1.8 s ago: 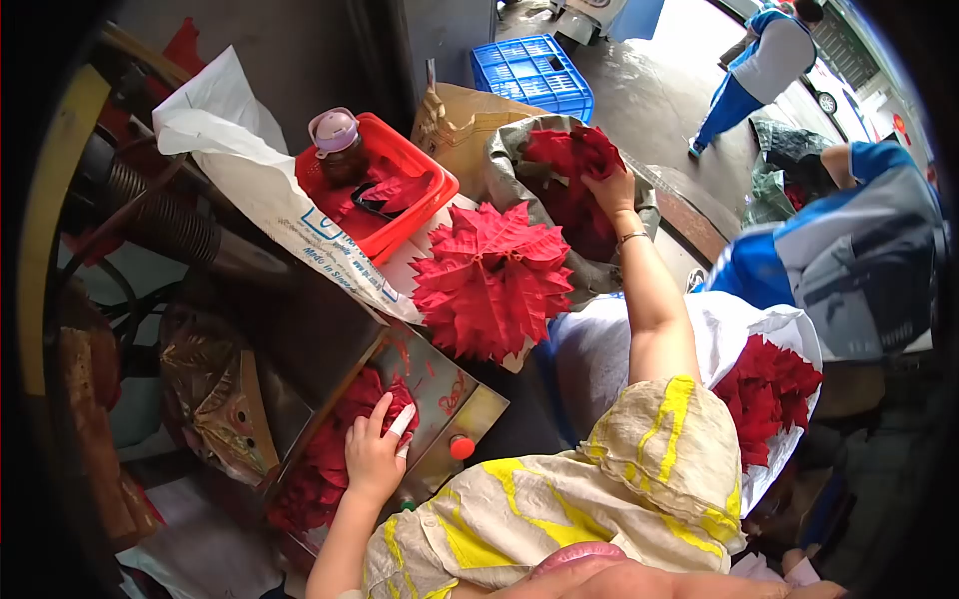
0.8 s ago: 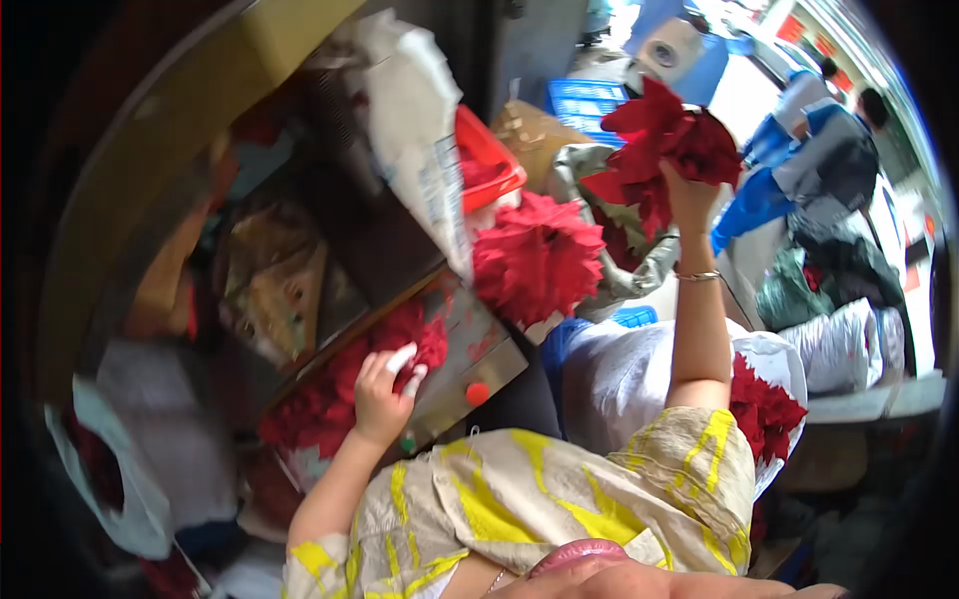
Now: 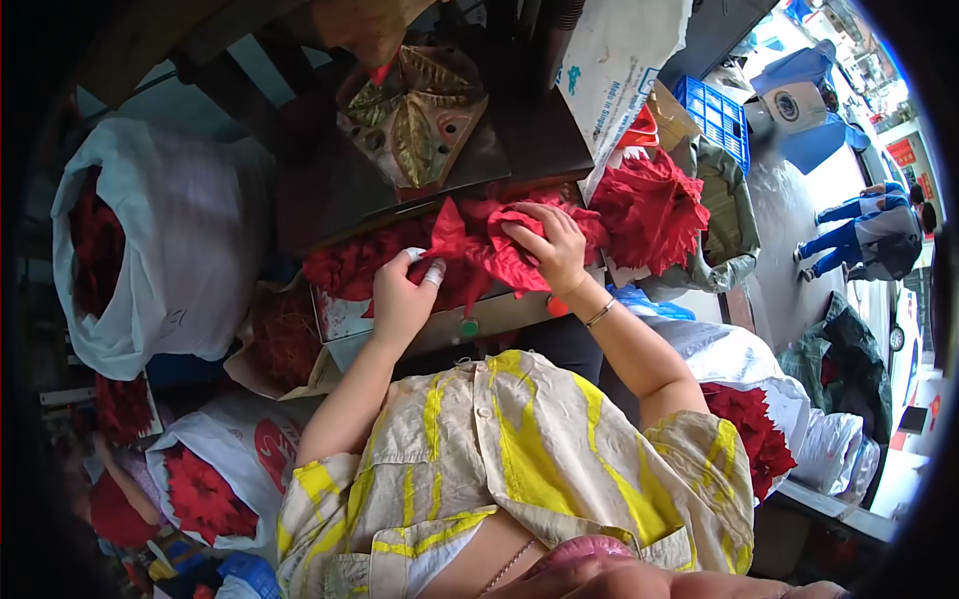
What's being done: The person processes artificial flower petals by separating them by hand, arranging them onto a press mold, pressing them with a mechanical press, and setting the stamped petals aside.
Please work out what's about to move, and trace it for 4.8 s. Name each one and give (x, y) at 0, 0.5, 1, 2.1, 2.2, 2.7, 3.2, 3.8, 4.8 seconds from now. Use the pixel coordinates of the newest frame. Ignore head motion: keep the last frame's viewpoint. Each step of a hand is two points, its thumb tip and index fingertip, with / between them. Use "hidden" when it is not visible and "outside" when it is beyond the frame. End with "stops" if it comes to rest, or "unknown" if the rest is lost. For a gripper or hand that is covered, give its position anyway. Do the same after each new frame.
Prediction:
bunch of red fabric petals: (524, 243) (457, 233) (426, 242) (426, 242) (426, 242) (426, 242) hidden hidden hidden
small stack of red petals: hidden hidden hidden hidden hidden (411, 291) (430, 259) (434, 250) (399, 228)
left hand: (443, 264)/(430, 258) (397, 261)/(387, 254) (417, 299)/(411, 288) (425, 277)/(420, 276) (433, 284)/(431, 283) (432, 288)/(434, 280) (441, 250)/(426, 240) (435, 245)/(430, 227) (400, 222)/(398, 179)
right hand: (521, 244)/(505, 227) (493, 251)/(461, 222) (505, 250)/(461, 225) (494, 304)/(499, 270) (468, 303)/(457, 275) (425, 310)/(432, 303) (442, 235)/(453, 234) (453, 240)/(447, 214) (439, 14)/(442, 2)

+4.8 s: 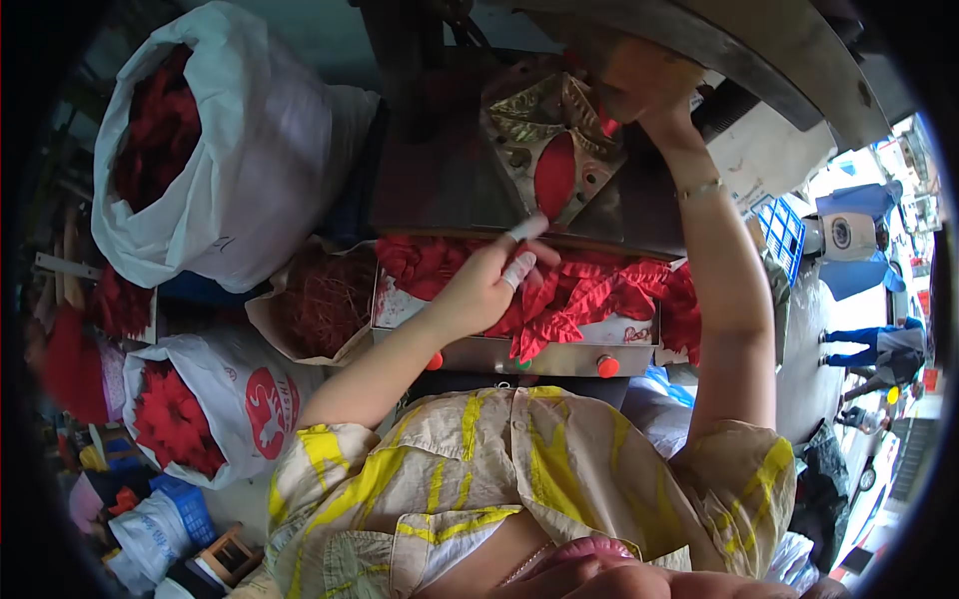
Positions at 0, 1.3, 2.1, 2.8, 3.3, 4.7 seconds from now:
small stack of red petals: (527, 261) (492, 239) (497, 240) (540, 270) (539, 266) (513, 96)
red fabric petal: hidden hidden (514, 124) (537, 121) stops
left hand: (531, 255)/(543, 213) (515, 230)/(521, 231) (517, 238)/(523, 227) (556, 266)/(570, 256) (557, 243)/(557, 239) (498, 131)/(494, 118)
right hand: (620, 64)/(624, 54) (518, 161)/(529, 134) (537, 129)/(540, 124) (611, 85)/(607, 64) (592, 186)/(593, 172) (627, 6)/outside

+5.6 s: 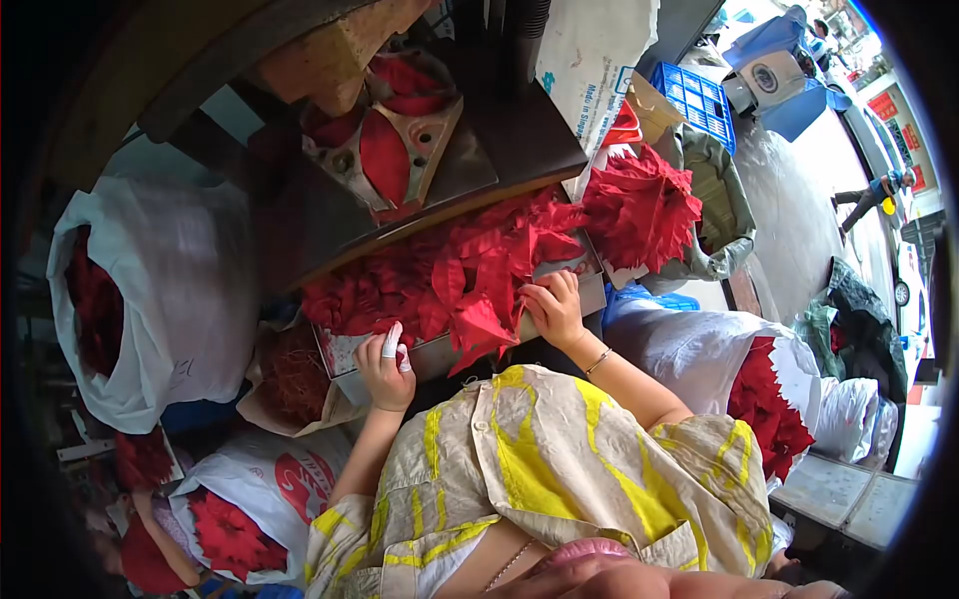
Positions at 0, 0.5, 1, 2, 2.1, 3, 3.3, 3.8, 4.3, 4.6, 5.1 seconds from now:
red petal sprig with stem: (479, 317) (479, 317) (484, 272) (592, 288) (671, 200) (639, 207) (639, 207) (639, 207) (639, 207) (639, 207) hidden
small stack of red petals: hidden hidden hidden hidden hidden hidden hidden hidden (430, 292) (404, 286) (355, 146)
left hand: (404, 346)/(397, 324) (405, 347)/(397, 324) (424, 359)/(421, 333) (376, 342)/(380, 344) (313, 339)/(311, 336) (397, 340)/(407, 321) (468, 329)/(468, 304) (442, 291)/(434, 279) (425, 256)/(420, 249) (402, 268)/(386, 254) (358, 134)/(333, 129)
right hand: (524, 300)/(524, 290) (523, 299)/(525, 290) (480, 285)/(479, 298) (607, 244)/(588, 236) (721, 161)/(709, 154) (613, 244)/(613, 238) (554, 311)/(552, 304) (525, 305)/(525, 295) (485, 286)/(458, 261) (480, 264)/(462, 252) (509, 167)/(503, 156)

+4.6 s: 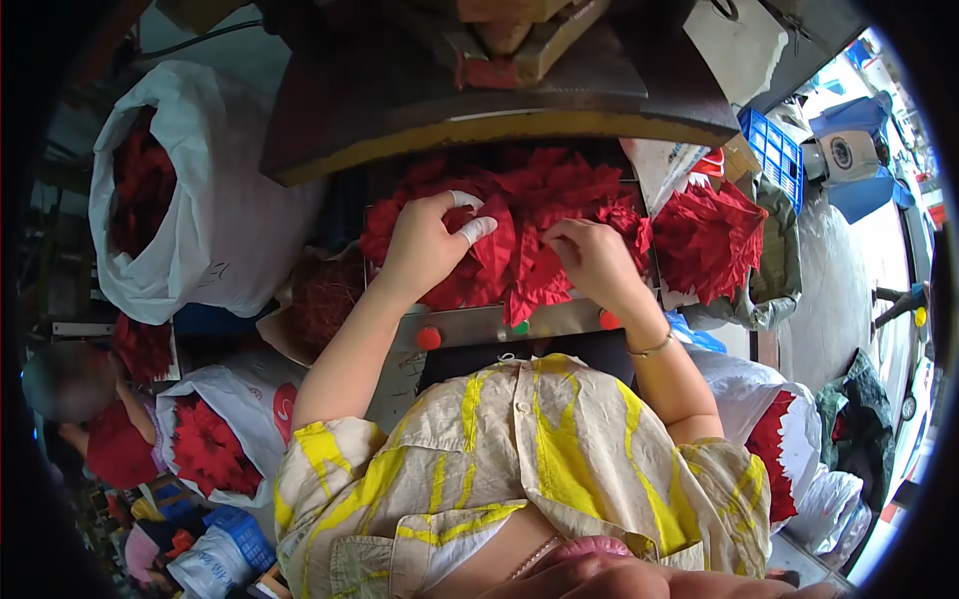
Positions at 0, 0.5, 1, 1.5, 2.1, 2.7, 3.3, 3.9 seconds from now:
small stack of red petals: (485, 243) (485, 93) (461, 113) (459, 183) (465, 202) (451, 207) (490, 188) (504, 217)
red fabric petal: hidden (499, 109) (497, 132) stops
left hand: (490, 225)/(476, 207) (491, 83)/(467, 70) (464, 119)/(457, 89) (477, 180)/(484, 174) (479, 200)/(486, 196) (454, 201)/(468, 193) (485, 190)/(501, 181) (512, 192)/(513, 189)
right hand: (560, 244)/(546, 227) (625, 159)/(621, 148) (542, 14)/(548, 8) (491, 40)/(501, 35) (451, 44)/(463, 28) (480, 73)/(485, 67) (513, 143)/(519, 135) (533, 41)/(528, 28)

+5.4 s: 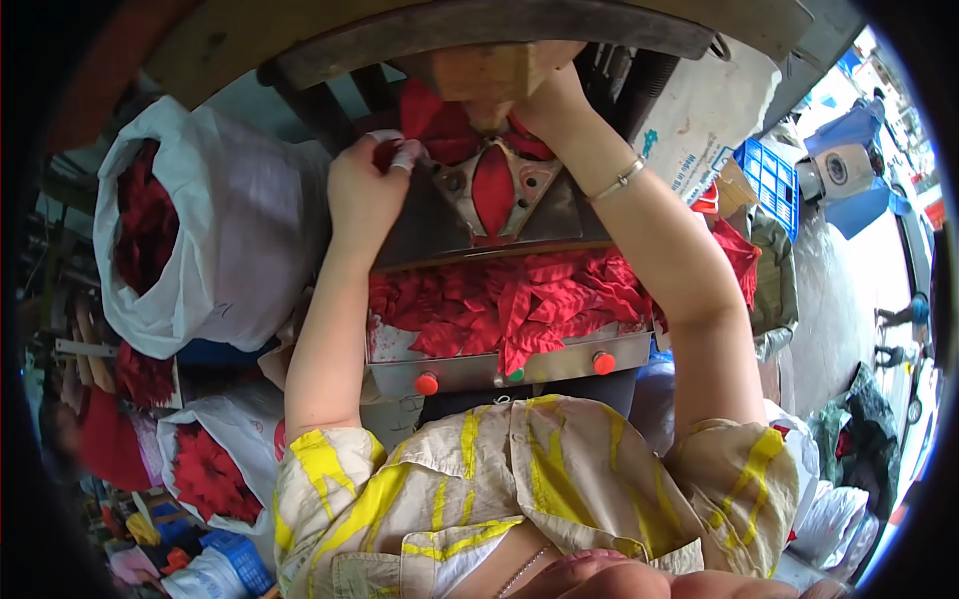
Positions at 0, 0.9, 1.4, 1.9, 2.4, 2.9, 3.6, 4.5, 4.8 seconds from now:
red petal sprig with stem: hidden (586, 333) (586, 333) (593, 311) (534, 300) (547, 322) (563, 342) (698, 275) (699, 283)
left hand: (410, 147)/(396, 140) (448, 351)/(446, 327) (449, 349)/(449, 326) (526, 354)/(528, 333) (528, 328)/(530, 323) (532, 344)/(537, 335) (571, 347)/(577, 350) (465, 328)/(455, 308) (506, 294)/(501, 276)
right hand: (490, 41)/(481, 36) (579, 342)/(582, 340) (580, 341)/(583, 337) (587, 337)/(580, 334) (641, 308)/(627, 308) (650, 370)/(665, 355) (587, 345)/(605, 293) (735, 254)/(752, 240) (743, 275)/(754, 265)

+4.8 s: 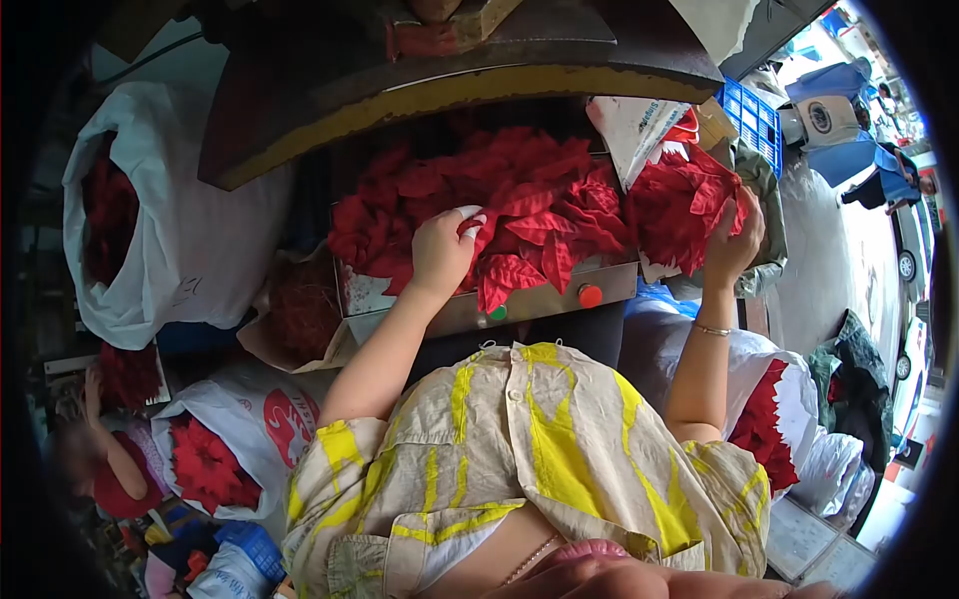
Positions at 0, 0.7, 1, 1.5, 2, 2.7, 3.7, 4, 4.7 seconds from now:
red fabric petal: hidden hidden (476, 214) (451, 175) (447, 110) (400, 120) stops
red fabric petal: hidden hidden hidden hidden hidden hidden hidden (430, 155) (378, 78)
left hand: (480, 227)/(474, 209) (495, 202)/(493, 191) (473, 202)/(463, 190) (452, 176)/(434, 164) (445, 109)/(400, 87) (451, 198)/(450, 186) (470, 277)/(469, 270) (391, 273)/(391, 250) (393, 232)/(385, 216)
right hand: (732, 199)/(742, 189) (548, 203)/(537, 183) (544, 199)/(532, 187) (584, 198)/(570, 184) (560, 87)/(556, 76) (431, 92)/(442, 80) (428, 185)/(434, 162) (478, 137)/(493, 139) (400, 113)/(408, 97)

